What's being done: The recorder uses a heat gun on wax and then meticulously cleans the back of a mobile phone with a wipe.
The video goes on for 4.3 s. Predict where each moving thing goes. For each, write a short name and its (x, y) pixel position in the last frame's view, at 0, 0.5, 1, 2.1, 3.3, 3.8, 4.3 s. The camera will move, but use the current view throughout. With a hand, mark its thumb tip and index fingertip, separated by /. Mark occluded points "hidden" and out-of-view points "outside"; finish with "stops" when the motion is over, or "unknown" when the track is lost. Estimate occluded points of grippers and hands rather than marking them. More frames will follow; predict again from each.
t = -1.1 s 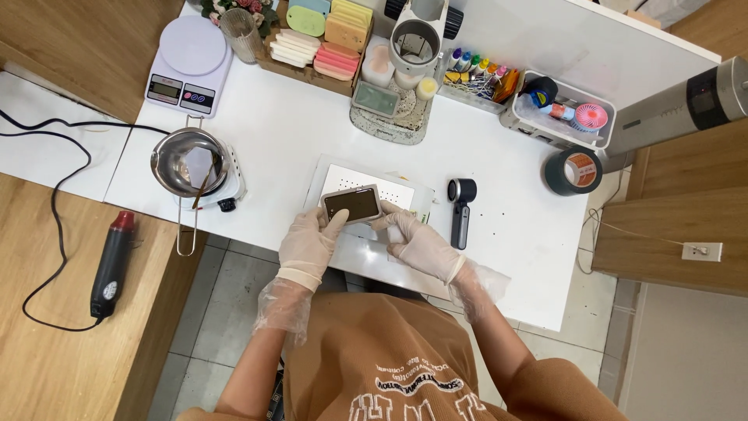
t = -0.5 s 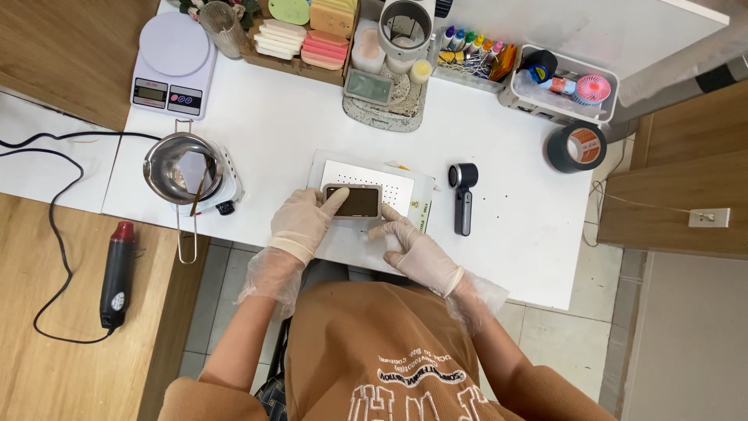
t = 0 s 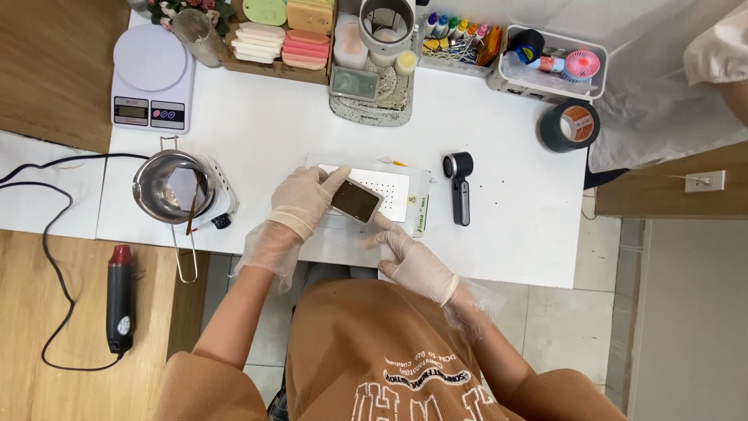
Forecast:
rectangular mold with dark brown wax: (354, 200) (354, 194) (352, 201) (328, 196) stops
white wipe: (387, 254) (373, 265) (353, 269) (303, 285) (278, 261) (280, 259) (355, 245)
left hand: (346, 170)/(326, 187) (362, 153)/(341, 170) (382, 158)/(357, 169) outside (88, 404)/outside (279, 270)/(280, 249) (332, 245)/(342, 247)
right hand: (384, 267)/(370, 250) (372, 273)/(358, 256) (351, 281)/(335, 263) (301, 296)/(275, 282) (278, 266)/(252, 241) (269, 267)/(252, 234) (347, 231)/(343, 197)

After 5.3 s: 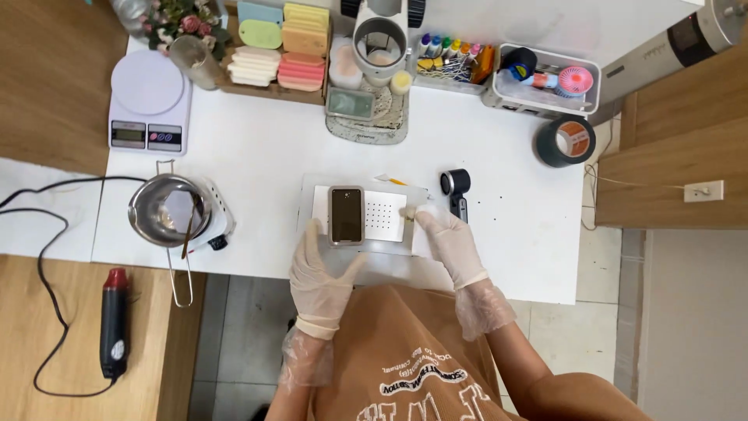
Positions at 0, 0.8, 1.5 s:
white wipe: (425, 234) (398, 243) (398, 246)
left hand: (366, 258)/(313, 221) (374, 246)/(320, 193) (373, 243)/(321, 194)
right hand: (422, 213)/(412, 211) (385, 223)/(383, 219) (388, 226)/(388, 220)

